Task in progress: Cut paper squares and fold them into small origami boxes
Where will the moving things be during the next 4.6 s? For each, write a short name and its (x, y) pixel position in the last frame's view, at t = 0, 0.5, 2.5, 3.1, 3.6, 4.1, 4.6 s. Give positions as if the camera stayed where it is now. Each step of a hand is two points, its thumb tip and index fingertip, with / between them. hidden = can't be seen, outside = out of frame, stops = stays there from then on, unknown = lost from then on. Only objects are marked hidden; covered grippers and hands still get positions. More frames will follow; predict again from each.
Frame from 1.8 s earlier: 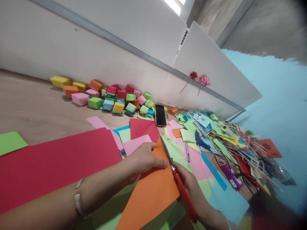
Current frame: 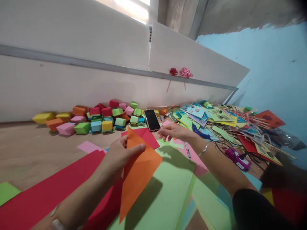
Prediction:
orange paper sheet: (138, 167) (145, 143) hidden (118, 152) (127, 153) (127, 152) (145, 169)
creased pink paper square: (141, 169) (141, 169) (141, 169) (141, 169) (140, 168) (147, 158) (175, 147)
left hand: (150, 144)/(142, 142) (151, 144)/(138, 133) unknown
right hand: (160, 129)/(161, 134) (153, 144)/(158, 148) (240, 175)/(239, 178) (149, 161)/(148, 156) (151, 157)/(149, 158) (160, 151)/(158, 149) (162, 164)/(157, 149)

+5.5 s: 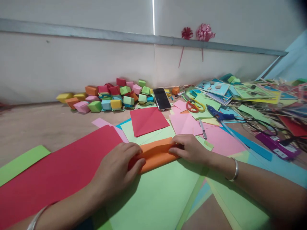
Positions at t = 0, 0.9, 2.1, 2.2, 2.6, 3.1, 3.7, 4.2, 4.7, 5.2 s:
orange paper sheet: (156, 155) (156, 159) (160, 172) (160, 171) (159, 171) (162, 171) (162, 172) (155, 176) stops
left hand: (143, 156)/(140, 159) (144, 154)/(145, 150) (147, 162)/(145, 167) (147, 163)/(146, 167) (146, 165)/(145, 173) (156, 166)/(166, 157) (146, 175)/(167, 158) (142, 181)/(158, 171) (141, 182)/(165, 158) (141, 180)/(166, 157)
right hand: (169, 150)/(172, 151) (173, 148)/(167, 140) (172, 148)/(174, 153) (171, 149)/(173, 153) (169, 151)/(175, 152) (168, 150)/(175, 153) (170, 150)/(174, 153) (162, 171)/(167, 163) (166, 203)/(167, 178) (165, 187)/(159, 185)

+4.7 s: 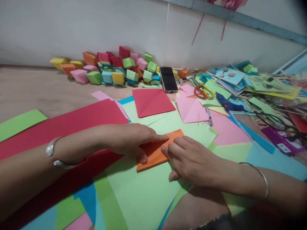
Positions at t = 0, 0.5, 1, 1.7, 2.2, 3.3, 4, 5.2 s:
orange paper sheet: (158, 151) (158, 151) (158, 151) (160, 151) (170, 118) (174, 116) (175, 111) (164, 133)
left hand: (143, 157)/(168, 139) (143, 155)/(169, 138) (153, 127)/(156, 126) (148, 145)/(144, 140) (161, 115)/(153, 118) (157, 113)/(154, 115) (153, 109)/(155, 110) (143, 143)/(146, 146)
right hand: (165, 178)/(169, 157) (167, 164)/(160, 161) (168, 165)/(158, 161) (169, 139)/(168, 132) (188, 111)/(194, 117) (194, 106)/(192, 111) (194, 108)/(192, 108) (189, 133)/(191, 140)

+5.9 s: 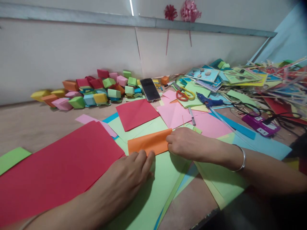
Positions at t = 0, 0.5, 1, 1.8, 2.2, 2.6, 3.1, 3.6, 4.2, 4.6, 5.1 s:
left hand: (145, 165)/(150, 160) (162, 175)/(158, 161) (158, 176)/(156, 153) (162, 186)/(150, 170) (162, 186)/(151, 167) (160, 186)/(151, 169) (160, 187)/(151, 170) (160, 186)/(151, 169) (160, 184)/(152, 169) (156, 160)/(156, 160) (154, 149)/(153, 143)
right hand: (173, 143)/(178, 151) (171, 148)/(176, 152) (171, 150)/(176, 154) (159, 148)/(152, 140) (160, 141)/(156, 138) (160, 136)/(156, 135) (170, 137)/(167, 137) (178, 142)/(179, 148) (180, 154)/(181, 158) (163, 144)/(160, 144) (166, 146)/(164, 146)

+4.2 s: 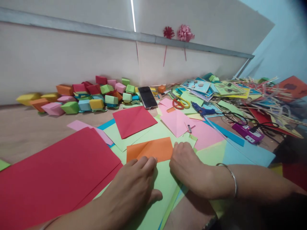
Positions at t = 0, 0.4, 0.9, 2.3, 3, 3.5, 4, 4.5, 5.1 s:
orange paper sheet: (150, 151) (148, 151) (147, 151) (149, 153) (149, 141) (155, 140) (147, 141) (148, 139) (146, 125)
left hand: (157, 195)/(149, 179) (154, 168)/(154, 169) (152, 157)/(151, 151) (140, 149)/(133, 143) (143, 139)/(140, 141) (149, 142)/(142, 131) (147, 142)/(145, 138) (144, 138)/(142, 132) (139, 132)/(139, 130)
right hand: (178, 162)/(178, 166) (161, 152)/(157, 151) (164, 153)/(162, 154) (165, 150)/(160, 152) (169, 119)/(166, 108) (155, 142)/(170, 147) (158, 142)/(165, 145) (163, 133)/(159, 123) (166, 126)/(171, 129)

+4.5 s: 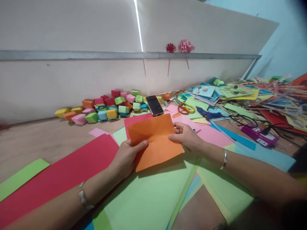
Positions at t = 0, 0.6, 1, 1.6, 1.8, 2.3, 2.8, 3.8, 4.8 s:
orange paper sheet: (155, 142) (153, 130) (154, 133) (159, 138) (159, 139) (151, 135) (153, 141) (154, 146) (155, 148)
left hand: (151, 142)/(149, 136) (146, 137)/(147, 135) (143, 135)/(142, 126) (145, 138)/(148, 135) (145, 138)/(148, 136) (137, 131)/(140, 130) (141, 135)/(141, 136) (145, 141)/(148, 144) (150, 146)/(157, 143)
right hand: (168, 137)/(164, 127) (170, 130)/(176, 133) (170, 131)/(176, 134) (171, 127)/(172, 129) (171, 129)/(171, 130) (163, 121)/(164, 124) (164, 127)/(163, 130) (164, 133)/(164, 136) (164, 133)/(163, 136)

